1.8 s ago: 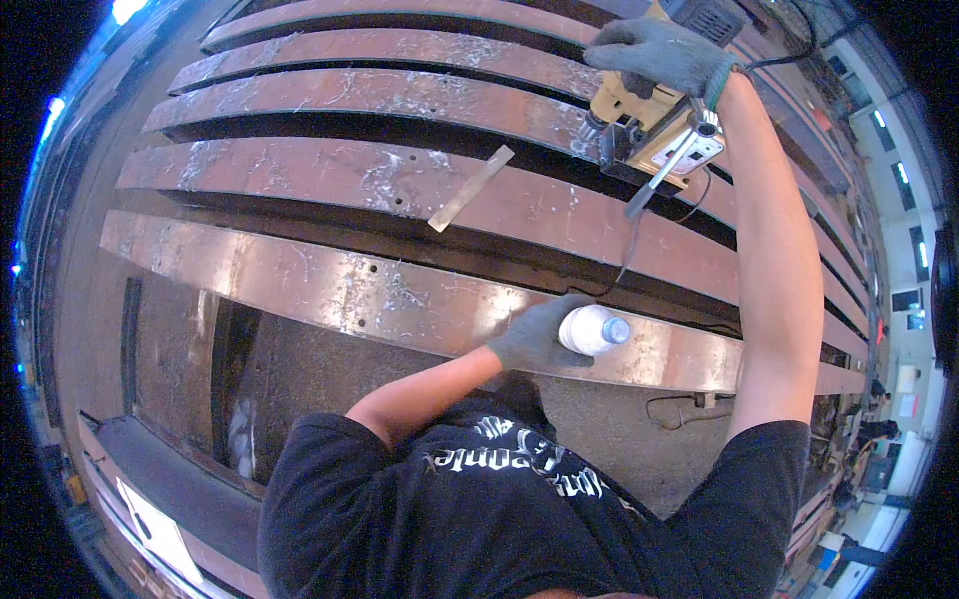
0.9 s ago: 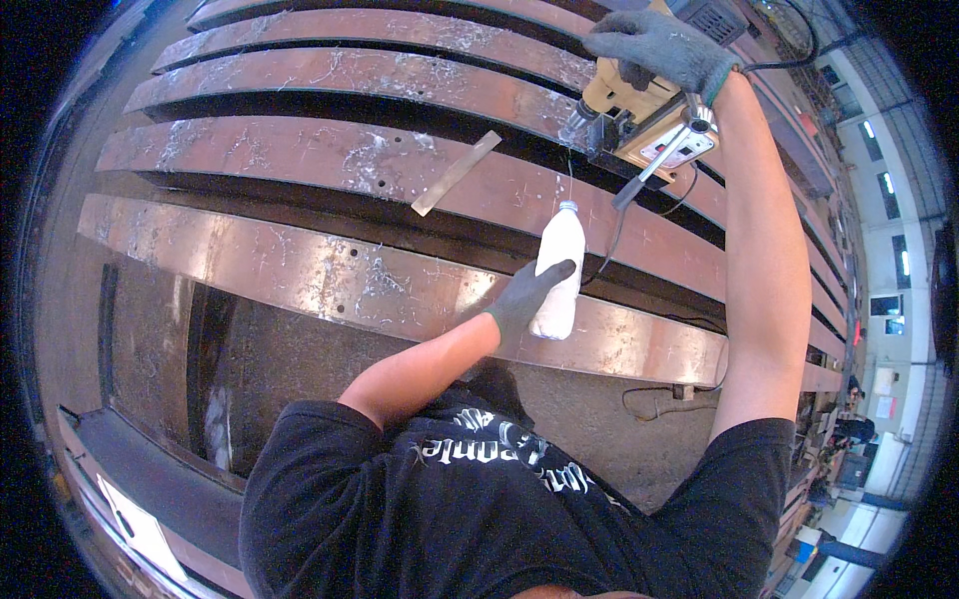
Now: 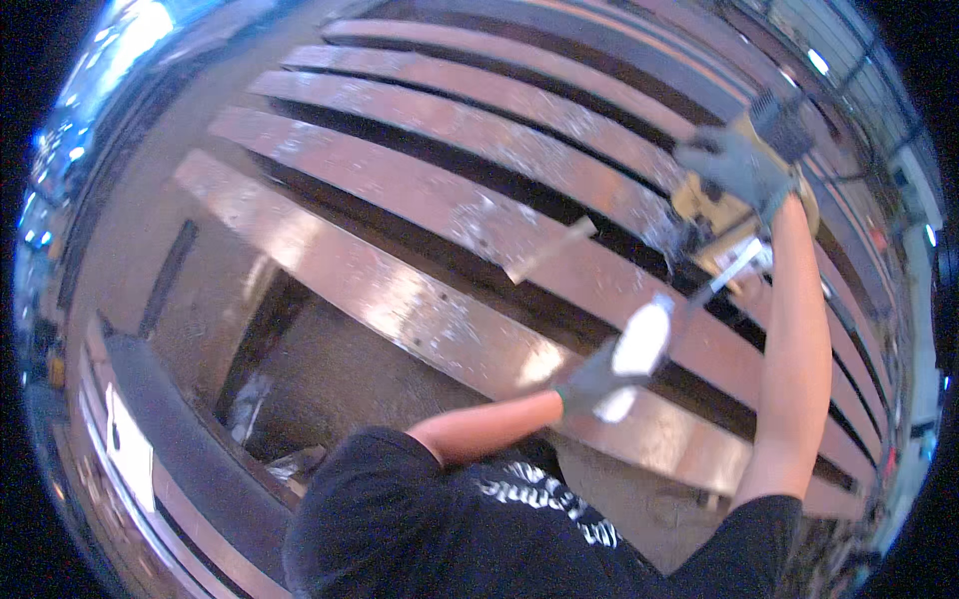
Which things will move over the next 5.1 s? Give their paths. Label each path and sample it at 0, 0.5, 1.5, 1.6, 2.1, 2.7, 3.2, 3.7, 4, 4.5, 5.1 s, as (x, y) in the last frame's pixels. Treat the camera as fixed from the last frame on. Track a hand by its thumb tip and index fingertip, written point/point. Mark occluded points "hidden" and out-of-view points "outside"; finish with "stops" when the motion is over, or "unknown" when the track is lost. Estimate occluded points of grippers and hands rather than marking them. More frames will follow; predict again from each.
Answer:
plastic bottle of white coolant: (637, 352) (649, 399) (628, 396) (626, 391) (637, 367) (625, 364) (626, 356) (625, 357) (632, 354) stops
yellow magnetic drill: (742, 202) (764, 204) (763, 220) (761, 226) (751, 231) stops
left hand: (651, 378)/(638, 338) (641, 428)/(653, 380) (729, 201)/(713, 179) (732, 200)/(715, 178) (722, 191)/(710, 165) (740, 185)/(699, 177) (727, 183)/(700, 173) (739, 197)/(715, 179) (732, 193)/(709, 175) (734, 195)/(715, 170) (733, 195)/(718, 171)
right hand: (680, 157)/(691, 151) (680, 128)/(689, 130) (626, 424)/(660, 362) (612, 412)/(655, 358) (638, 368)/(632, 353) (627, 354)/(617, 351) (629, 348)/(619, 343) (628, 345)/(616, 348) (634, 342)/(622, 343) stops

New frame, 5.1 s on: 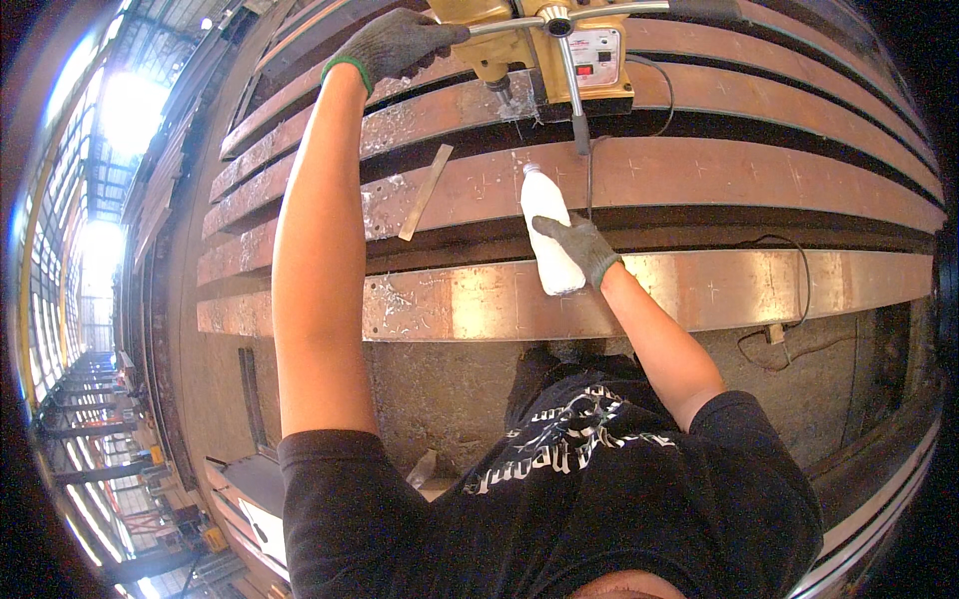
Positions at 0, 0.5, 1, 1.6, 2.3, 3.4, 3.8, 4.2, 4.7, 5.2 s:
plastic bottle of white coolant: (551, 232) (550, 235) (551, 232) (550, 237) (551, 234) (546, 257) (545, 263) (544, 264) (544, 264) (539, 232)
yellow magnetic drill: (545, 40) (541, 40) (543, 41) (543, 45) (543, 42) (528, 27) (527, 28) (498, 38) (495, 29) (471, 49)
left hand: (466, 35)/(454, 27) (464, 36)/(448, 31) (468, 39)/(450, 31) (461, 54)/(438, 36) (465, 48)/(434, 36) (496, 51)/(469, 40) (495, 47)/(466, 37) (458, 26)/(453, 28) (545, 263)/(528, 203) (568, 253)/(560, 217)
right hand: (534, 222)/(544, 230) (534, 223)/(544, 232) (535, 221)/(543, 228) (537, 226)/(540, 233) (535, 223)/(544, 231) (550, 278)/(542, 220) (576, 270)/(557, 227) (377, 33)/outside (385, 107)/(395, 89) (382, 107)/(400, 90)

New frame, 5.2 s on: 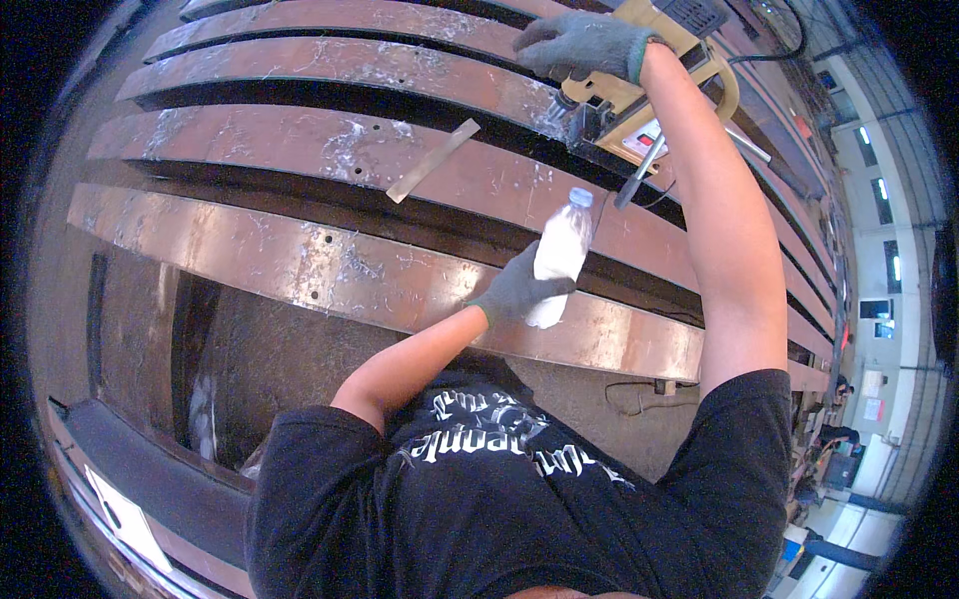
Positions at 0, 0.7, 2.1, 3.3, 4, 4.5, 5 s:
yellow magnetic drill: (644, 87) (635, 93) (624, 96) stops
left hand: (572, 286)/(561, 246) (564, 219)/(575, 239) (561, 218)/(574, 240) (559, 220)/(575, 244) stops

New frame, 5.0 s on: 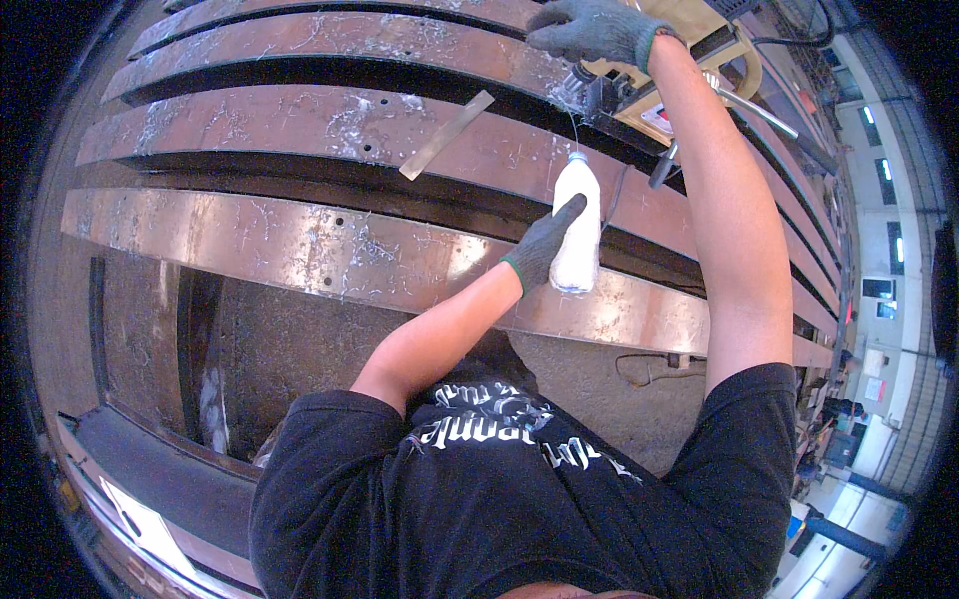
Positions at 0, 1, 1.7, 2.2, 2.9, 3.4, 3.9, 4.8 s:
plastic bottle of white coolant: (575, 223) (575, 223) (610, 262) (613, 268) (610, 263) (608, 260) (605, 258) (443, 250)
left hand: (579, 199)/(591, 222) (585, 207)/(591, 220) (612, 299)/(607, 238) (608, 308)/(606, 244) (611, 300)/(605, 238) (610, 297)/(605, 233) (607, 297)/(600, 233) (431, 242)/(363, 223)
right hand: (538, 38)/(541, 28) (535, 41)/(538, 30) (532, 40)/(534, 31) (531, 42)/(533, 35) (530, 44)/(531, 35) (529, 45)/(531, 34) (522, 54)/(548, 51) (661, 130)/(660, 128)

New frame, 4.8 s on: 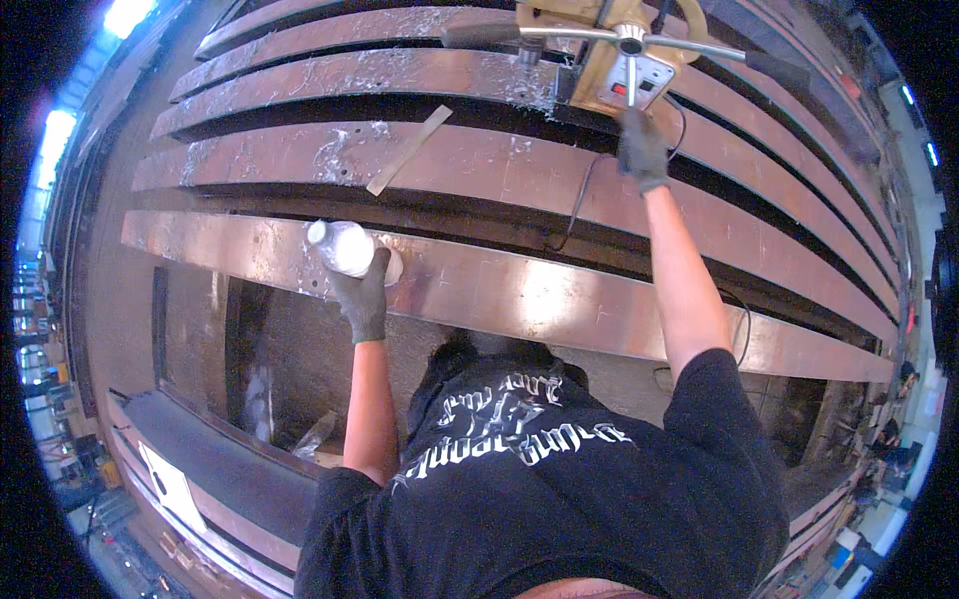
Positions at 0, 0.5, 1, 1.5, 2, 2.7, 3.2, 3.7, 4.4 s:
flat metal strip: (409, 150) (409, 150) (409, 150) (436, 143) (489, 157) (461, 145) (434, 144) (508, 77) (530, 112)
yellow magnetic drill: (607, 45) (608, 44) (607, 50) (613, 55) (610, 65) (611, 51) (605, 47) stops
left hand: (387, 247)/(334, 234) (389, 278)/(339, 265) (453, 212)/(440, 190) (415, 156)/(412, 151) (468, 184)/(464, 179) (453, 156)/(439, 148) (432, 188)/(422, 180) (518, 107)/(511, 110) (513, 117)/(509, 128)
right hand: (631, 109)/(638, 109) (597, 86)/(616, 83) (607, 92)/(622, 91) (607, 93)/(620, 96) (607, 97)/(621, 98) (600, 111)/(600, 123) stops

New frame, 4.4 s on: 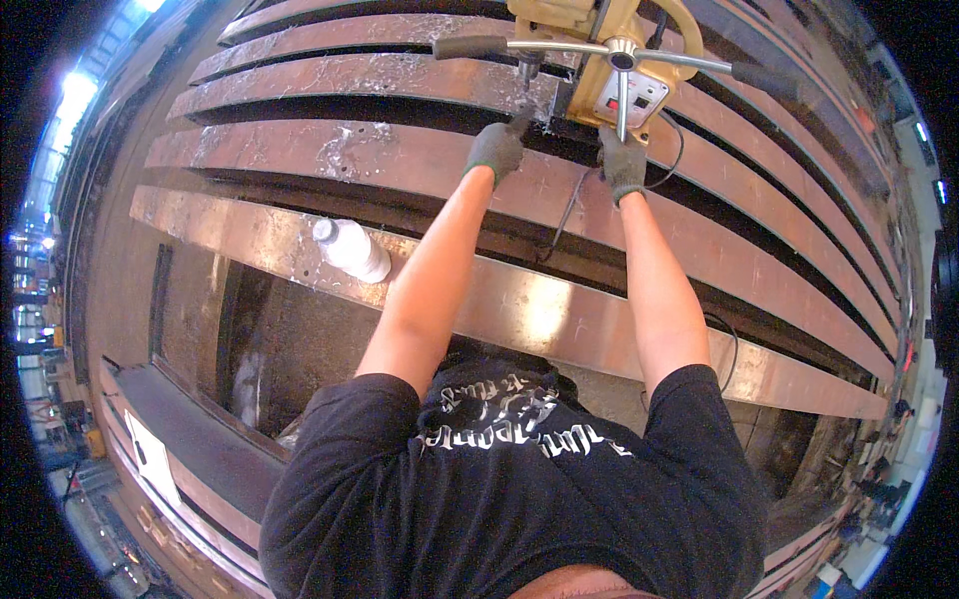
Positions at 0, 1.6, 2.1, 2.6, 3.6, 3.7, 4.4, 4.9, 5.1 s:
flat metal strip: (518, 123) (632, 218) (614, 230) stops
yellow magnetic drill: (607, 60) (615, 54) (657, 63) (666, 65) (673, 51) (642, 63) (674, 79) (679, 60) (679, 82)
black power cord: (569, 207) (569, 207) (735, 359) (762, 262) (721, 231) (734, 243) (787, 285) stops
left hand: (510, 128)/(507, 138) (801, 65)/(780, 43) (801, 58)/(781, 43) (779, 43)/(760, 26) (769, 15)/(752, 6) (736, 29)/(719, 15) (799, 66)/(772, 23) unknown
right hand: (602, 125)/(602, 137) (548, 216)/(572, 211) (857, 347)/(866, 346) (749, 353)/(757, 361) (700, 462)/(692, 468) (711, 482)/(704, 482) (648, 181)/(657, 167) (667, 164)/(671, 181) (686, 182)/(691, 201)

